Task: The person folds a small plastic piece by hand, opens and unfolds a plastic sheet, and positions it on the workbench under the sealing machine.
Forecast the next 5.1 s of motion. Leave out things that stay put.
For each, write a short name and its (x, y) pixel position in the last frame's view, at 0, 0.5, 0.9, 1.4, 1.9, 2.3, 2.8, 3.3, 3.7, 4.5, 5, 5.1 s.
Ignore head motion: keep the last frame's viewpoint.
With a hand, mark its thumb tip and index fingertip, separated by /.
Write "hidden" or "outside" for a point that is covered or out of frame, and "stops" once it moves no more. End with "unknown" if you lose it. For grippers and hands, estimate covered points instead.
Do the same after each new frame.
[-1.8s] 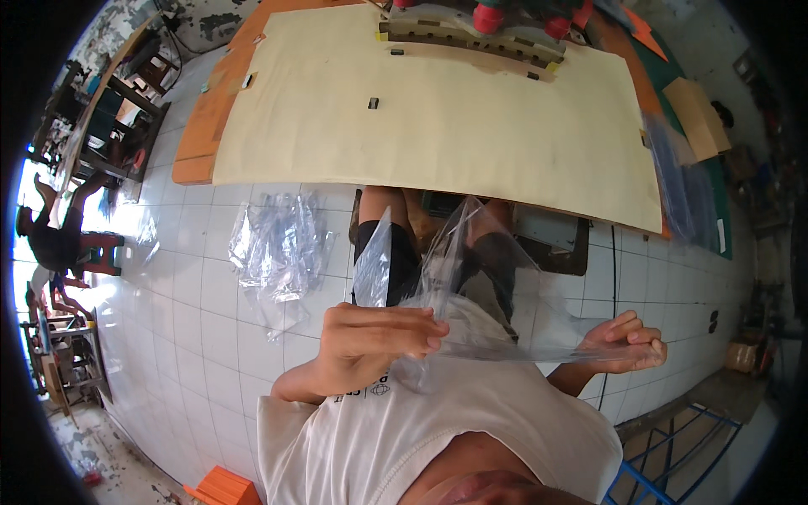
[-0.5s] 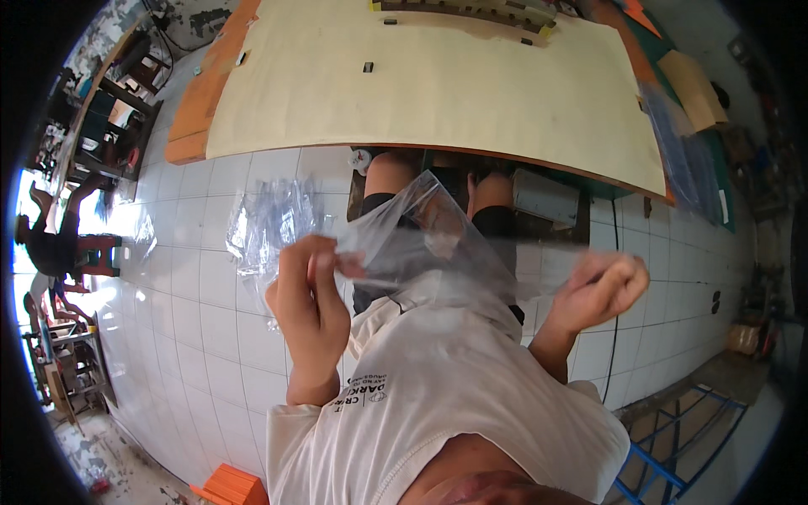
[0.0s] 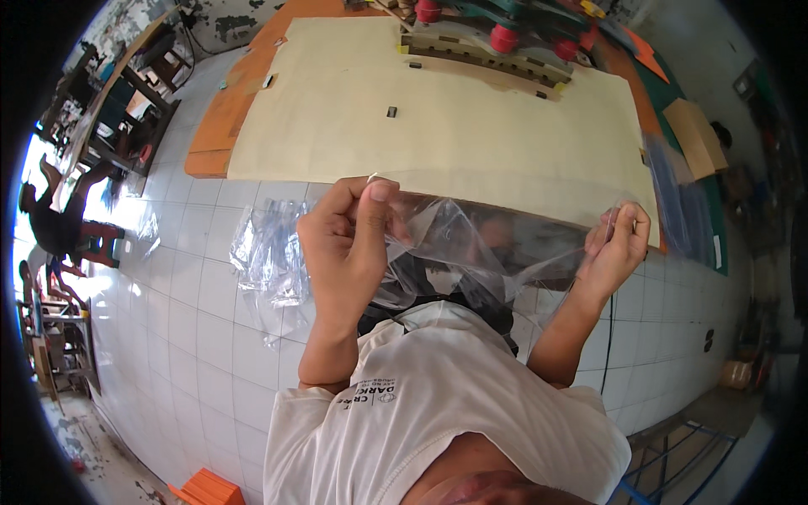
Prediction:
clear plastic sheet: (486, 240) (480, 229) (490, 229) (501, 234) (510, 241) (517, 227) (522, 227) (597, 316) (666, 336) (651, 369) (564, 256) (558, 249)
left hand: (383, 185)/(394, 192) (404, 199)/(410, 204) (408, 197)/(409, 201) (422, 200)/(425, 204) (433, 197)/(435, 199) (418, 177)/(417, 177) (433, 185)/(432, 186) (625, 257)/(615, 260) (668, 266)/(677, 229) (637, 357)/(653, 338) (576, 283)/(578, 268) (566, 275)/(566, 261)
right hand: (632, 205)/(623, 204) (634, 188)/(624, 189) (634, 191)/(626, 193) (646, 207)/(637, 207) (652, 218)/(645, 218) (643, 200)/(634, 198) (656, 199)/(645, 199) (741, 337)/(738, 332) (759, 396)/(756, 394) (727, 395)/(729, 395) (581, 274)/(581, 273) (566, 268)/(569, 266)

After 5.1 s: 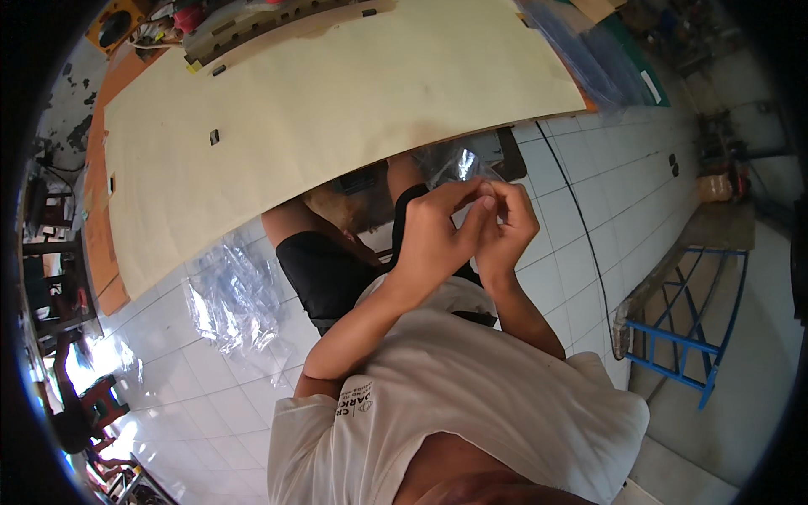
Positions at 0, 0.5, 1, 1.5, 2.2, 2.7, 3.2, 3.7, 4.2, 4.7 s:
clear plastic sheet: (465, 174) (464, 199) (515, 220) (608, 259) (361, 251) (322, 245) (347, 242) (388, 232) (391, 227) (399, 220)
left hand: (487, 202)/(480, 183) (471, 223)/(466, 208) (555, 266)/(562, 259) (606, 253)/(617, 251) (176, 212)/(178, 200) (142, 226)/(145, 211) (148, 208)/(150, 195) (212, 187)/(219, 182) (241, 175)/(246, 175) (275, 179)/(281, 166)
right hand: (485, 189)/(487, 185) (485, 244)/(472, 210) (564, 260)/(562, 241) (645, 198)/(650, 189) (477, 169)/(480, 156) (442, 201)/(428, 173) (457, 158)/(442, 147) (503, 126)/(487, 129) (523, 128)/(516, 126) (546, 131)/(534, 130)

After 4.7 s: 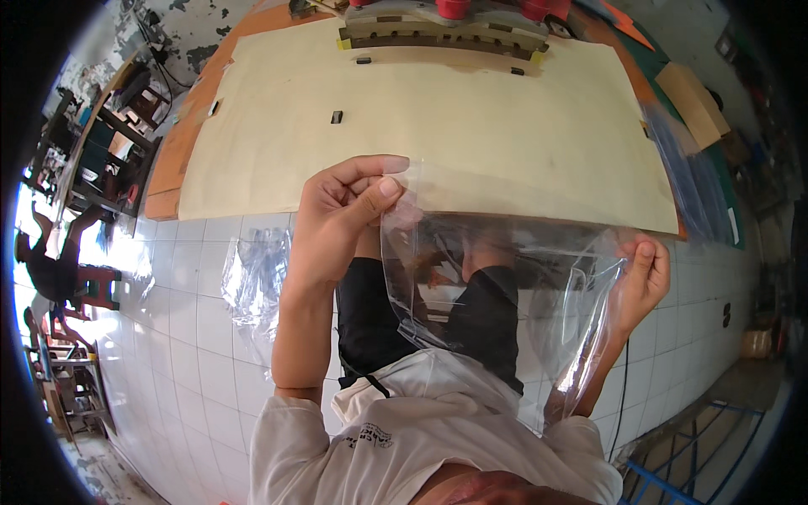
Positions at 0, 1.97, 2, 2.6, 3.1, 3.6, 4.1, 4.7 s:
clear plastic sheet: (492, 278) (475, 296) (474, 294) (476, 266) (491, 273) (490, 265) (478, 262) (485, 266)
left hand: (395, 178)/(404, 170) (310, 158)/(319, 140) (308, 158)/(318, 140) (322, 155)/(334, 150) (379, 154)/(389, 150) (382, 156)/(393, 152) (353, 155)/(358, 155) (306, 156)/(315, 150)
right hand: (649, 243)/(637, 239) (617, 225)/(609, 208) (614, 223)/(607, 207) (613, 209)/(601, 208) (642, 209)/(631, 208) (645, 210)/(632, 208) (635, 209)/(622, 207) (617, 196)/(603, 195)

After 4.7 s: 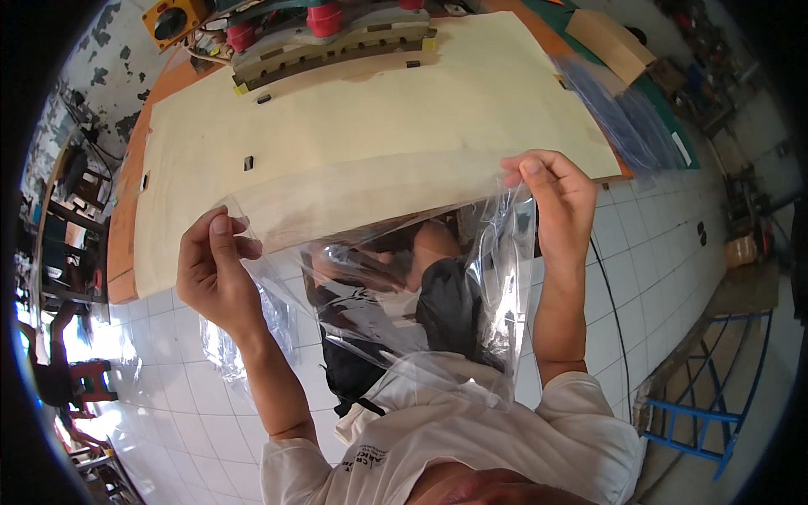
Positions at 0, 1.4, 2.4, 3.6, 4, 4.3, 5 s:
clear plastic sheet: (404, 271) (409, 272) (368, 243) (387, 173) (383, 174) (373, 178) (359, 183)
left hand: (217, 219)/(224, 210) (210, 218)/(222, 211) (197, 162)/(202, 154) (256, 117)/(257, 115) (255, 121)/(258, 120) (251, 121)/(254, 118) (208, 110)/(211, 105)
right hand: (526, 159)/(514, 162) (557, 157)/(539, 170) (512, 73)/(508, 86) (423, 69)/(429, 76) (422, 75)/(432, 82) (419, 67)/(423, 84) (462, 72)/(466, 69)

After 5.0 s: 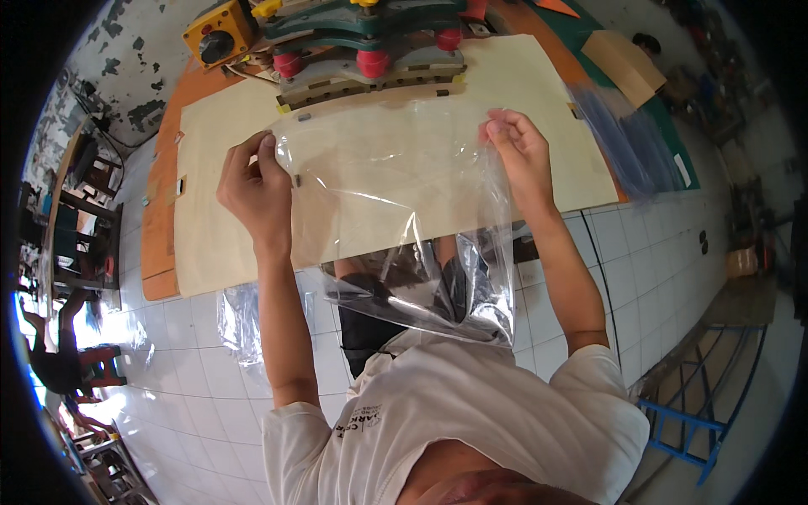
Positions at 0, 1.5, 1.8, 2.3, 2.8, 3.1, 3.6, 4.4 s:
clear plastic sheet: (404, 215) (433, 306) (420, 299) (415, 288) (438, 269) (440, 268) (437, 281) (432, 279)
left hand: (266, 139)/(268, 134) (236, 273)/(239, 261) (233, 252)/(240, 248) (246, 248)/(250, 244) (299, 228)/(302, 222) (293, 222)/(298, 220) (290, 232)/(297, 233) (286, 232)/(295, 234)
right hand: (491, 122)/(492, 114) (574, 314)/(576, 293) (548, 256)/(537, 257) (536, 230)/(524, 237) (554, 182)/(538, 192) (556, 190)/(543, 191) (550, 204)/(536, 207) (540, 217)/(527, 206)

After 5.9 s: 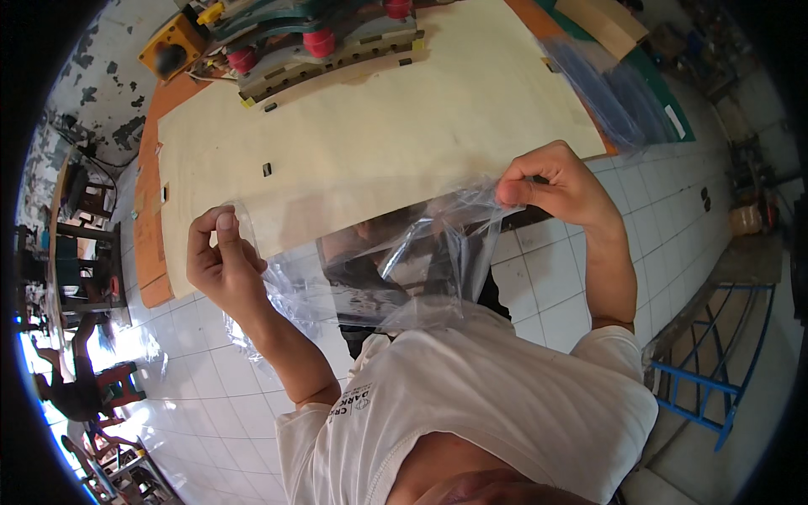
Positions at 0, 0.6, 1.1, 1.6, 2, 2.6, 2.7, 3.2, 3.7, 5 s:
clear plastic sheet: (385, 252) (395, 248) (382, 242) (381, 239) (384, 237) (382, 233) (381, 225) (384, 185) (380, 160) (378, 159)
left hand: (222, 209)/(230, 212) (229, 200)/(236, 205) (228, 204)/(235, 206) (251, 197)/(259, 196) (253, 194)/(262, 195) (257, 189)/(268, 189) (255, 185)/(264, 184) (250, 121)/(253, 120) (265, 118)/(265, 122) (273, 123)/(251, 121)
right hand: (501, 197)/(501, 194) (512, 216)/(509, 201) (507, 199)/(505, 195) (534, 158)/(520, 169) (528, 135)/(514, 148) (525, 133)/(510, 140) (521, 125)/(507, 133) (441, 65)/(439, 78) (416, 63)/(420, 77) (419, 71)/(425, 79)

